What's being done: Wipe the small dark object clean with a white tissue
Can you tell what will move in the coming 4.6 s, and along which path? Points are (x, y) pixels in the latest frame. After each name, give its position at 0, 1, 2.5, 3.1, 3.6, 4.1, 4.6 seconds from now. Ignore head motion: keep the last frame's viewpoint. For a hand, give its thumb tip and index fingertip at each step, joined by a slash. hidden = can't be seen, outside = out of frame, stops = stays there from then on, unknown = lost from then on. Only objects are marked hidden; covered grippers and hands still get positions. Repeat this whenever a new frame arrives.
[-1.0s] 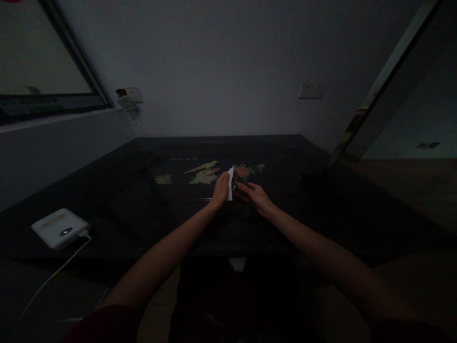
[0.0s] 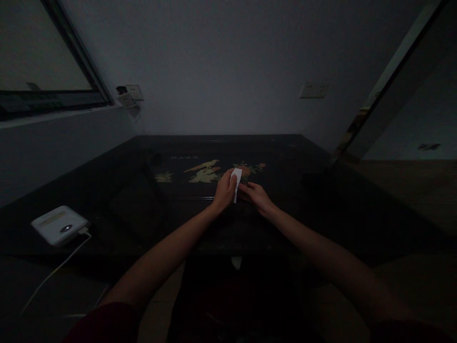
white tissue: (237, 181) (230, 194) (230, 195) (234, 181) (229, 187) (228, 194) (235, 179)

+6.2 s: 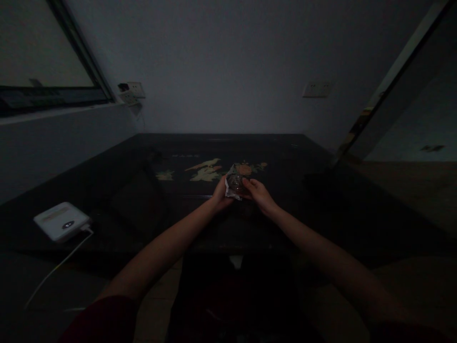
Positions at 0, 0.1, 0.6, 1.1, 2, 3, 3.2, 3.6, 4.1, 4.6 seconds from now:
white tissue: (229, 191) (229, 189) (229, 183) (234, 182) (226, 177) (234, 180) stops
left hand: (233, 173)/(241, 174) (233, 173)/(241, 174) (229, 174)/(236, 174) (233, 173)/(235, 170) (224, 167)/(232, 162) (233, 172)/(234, 169) (233, 170)/(236, 172) stops

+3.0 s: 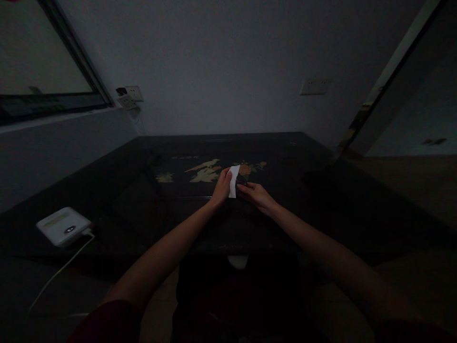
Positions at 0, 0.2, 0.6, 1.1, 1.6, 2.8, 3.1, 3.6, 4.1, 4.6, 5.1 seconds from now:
white tissue: (233, 180) (234, 180) (236, 180) (235, 181) (235, 181) (240, 182) (230, 186) (229, 188) (238, 180) (231, 191) (231, 192)
right hand: (237, 186)/(237, 186) (238, 182)/(238, 184) (239, 183)/(239, 184) (239, 185)/(238, 185) (239, 181)/(239, 182) (239, 182)/(241, 184) (241, 178)/(241, 184) (240, 179)/(240, 183) (238, 182)/(239, 184) (244, 175)/(240, 180) (244, 176)/(241, 179)

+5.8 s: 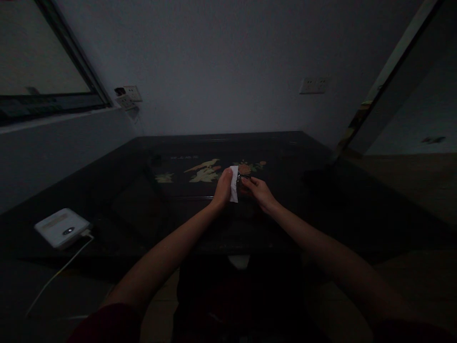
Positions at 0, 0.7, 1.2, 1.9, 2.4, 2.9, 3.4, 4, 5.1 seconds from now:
white tissue: (233, 184) (230, 186) (230, 193) (237, 183) (232, 187) (231, 192) (237, 181) (231, 187) (237, 198)

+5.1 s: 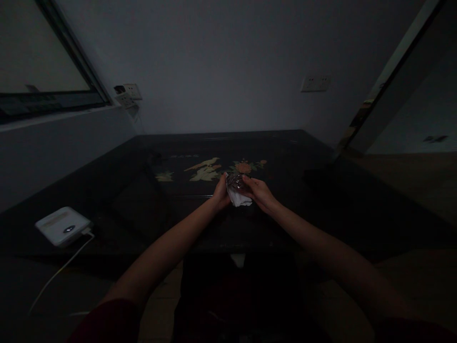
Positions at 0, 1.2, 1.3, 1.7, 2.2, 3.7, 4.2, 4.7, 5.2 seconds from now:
white tissue: (237, 197) (243, 196) (243, 196) (232, 186) (237, 180) (231, 187) (233, 178) (238, 177) (232, 189)
small dark shiny round object: (236, 182) (243, 175) (243, 175) (238, 179) (246, 174) (237, 179) (240, 179) (243, 181) (237, 179)
left hand: (229, 171)/(239, 174) (241, 182)/(246, 179) (241, 182)/(244, 180) (229, 173)/(235, 170) (238, 174)/(244, 169) (230, 170)/(236, 174) (230, 170)/(236, 170) (236, 172)/(239, 167) (231, 171)/(238, 173)
right hand: (241, 176)/(241, 181) (249, 170)/(246, 173) (249, 170)/(246, 173) (242, 176)/(244, 179) (251, 171)/(247, 174) (242, 175)/(246, 181) (241, 177)/(246, 181) (241, 178)/(245, 180) (243, 175)/(245, 179)

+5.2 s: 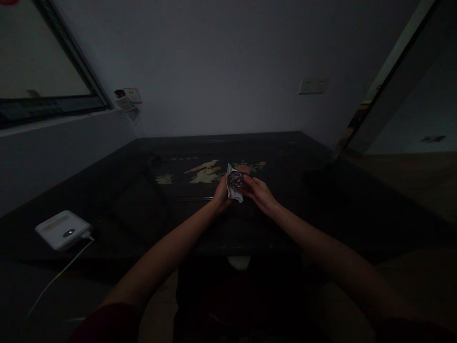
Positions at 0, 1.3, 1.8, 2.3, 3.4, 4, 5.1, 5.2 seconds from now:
white tissue: (231, 191) (232, 189) (232, 192) (238, 179) (232, 194) (238, 182) (232, 192) hidden

